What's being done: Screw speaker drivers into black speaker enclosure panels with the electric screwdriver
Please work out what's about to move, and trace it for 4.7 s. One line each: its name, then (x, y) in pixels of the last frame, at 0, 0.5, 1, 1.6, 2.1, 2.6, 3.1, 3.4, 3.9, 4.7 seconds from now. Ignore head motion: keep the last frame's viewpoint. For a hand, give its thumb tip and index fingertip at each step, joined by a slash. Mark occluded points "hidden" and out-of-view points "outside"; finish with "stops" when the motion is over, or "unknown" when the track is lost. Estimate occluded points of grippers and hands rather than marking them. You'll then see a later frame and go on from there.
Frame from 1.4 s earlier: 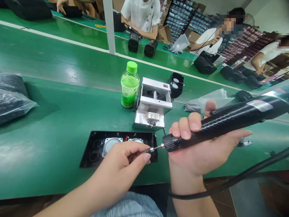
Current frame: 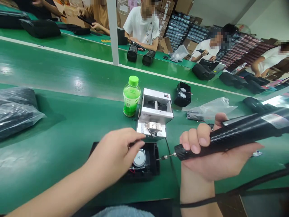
black electric screwdriver: (233, 134) (224, 128) (226, 129) (226, 132) (230, 132) (234, 133) (238, 133) (237, 134) (237, 137) (233, 136)
left hand: (142, 143)/(146, 142) (141, 125)/(136, 130) (139, 126)/(137, 130) (151, 115)/(153, 116) (141, 124)/(141, 128) (135, 133)/(139, 133) (151, 156)/(159, 158) (151, 158)/(160, 158) (155, 159)/(161, 167) (151, 163)/(156, 171)
right hand: (272, 139)/(218, 115) (254, 137)/(209, 115) (252, 137)/(210, 114) (250, 141)/(212, 116) (259, 143)/(216, 117) unknown

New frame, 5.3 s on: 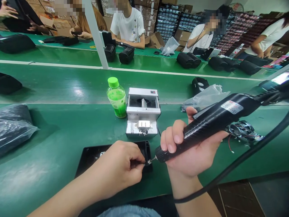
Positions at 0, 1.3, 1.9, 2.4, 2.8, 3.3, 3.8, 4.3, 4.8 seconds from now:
black electric screwdriver: (207, 125) (218, 131) (198, 131) (206, 132) (217, 132) (217, 133) (216, 138) (215, 141) (213, 141)
left hand: (136, 166)/(142, 173) (153, 173)/(152, 179) unknown
right hand: (231, 126)/(190, 109) (245, 128)/(201, 110) (227, 125)/(199, 102) (240, 128)/(202, 106) (254, 131)/(201, 110) (251, 134)/(202, 113) (259, 143)/(203, 117) (260, 142)/(204, 119) (264, 144)/(205, 118)

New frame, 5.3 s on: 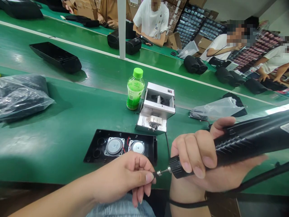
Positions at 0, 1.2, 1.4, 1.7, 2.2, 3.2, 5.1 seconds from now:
black electric screwdriver: (237, 143) (193, 99) (194, 100) (213, 108) (213, 139) (183, 149) (192, 108)
black speaker enclosure panel with two drivers: (123, 148) (123, 148) (123, 148) (123, 148) (123, 148) (122, 146) (127, 155)
left hand: (162, 177)/(152, 185) (122, 142)/(127, 139) (122, 143)/(127, 140) (123, 148)/(129, 142) (130, 153)/(137, 147) (135, 151)/(143, 145) (135, 161)/(144, 155)
right hand: (286, 154)/(230, 122) (216, 107)/(178, 84) (221, 105)/(183, 82) (256, 115)/(199, 85) (253, 130)/(208, 110) (193, 141)/(178, 135) (240, 94)/(181, 90)

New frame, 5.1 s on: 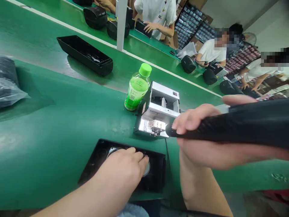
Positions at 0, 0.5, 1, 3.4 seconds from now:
black electric screwdriver: (235, 126) (215, 119) (197, 159) (209, 151)
left hand: (134, 171)/(144, 163) (136, 186)/(141, 183) (134, 190)/(140, 180) (133, 188)/(138, 180)

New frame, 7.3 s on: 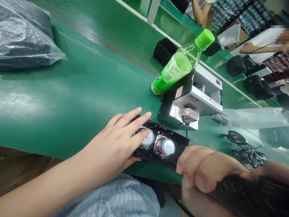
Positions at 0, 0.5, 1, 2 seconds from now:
black electric screwdriver: (242, 194) (240, 195) outside hidden
black speaker enclosure panel with two drivers: (153, 142) (153, 143) (152, 143) (158, 147)
left hand: (134, 152)/(148, 134) (134, 152)/(148, 133) (133, 152)/(147, 135) (139, 150)/(152, 139)
right hand: (240, 174)/(208, 189) (229, 164)/(205, 188) (238, 180)/(194, 207) unknown

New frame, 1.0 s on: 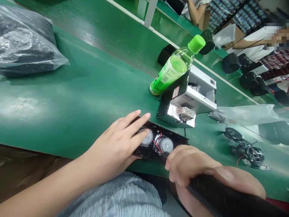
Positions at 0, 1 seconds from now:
black electric screwdriver: (219, 196) outside
black speaker enclosure panel with two drivers: (152, 141) (157, 144)
left hand: (134, 150)/(147, 133) (140, 148)/(152, 137)

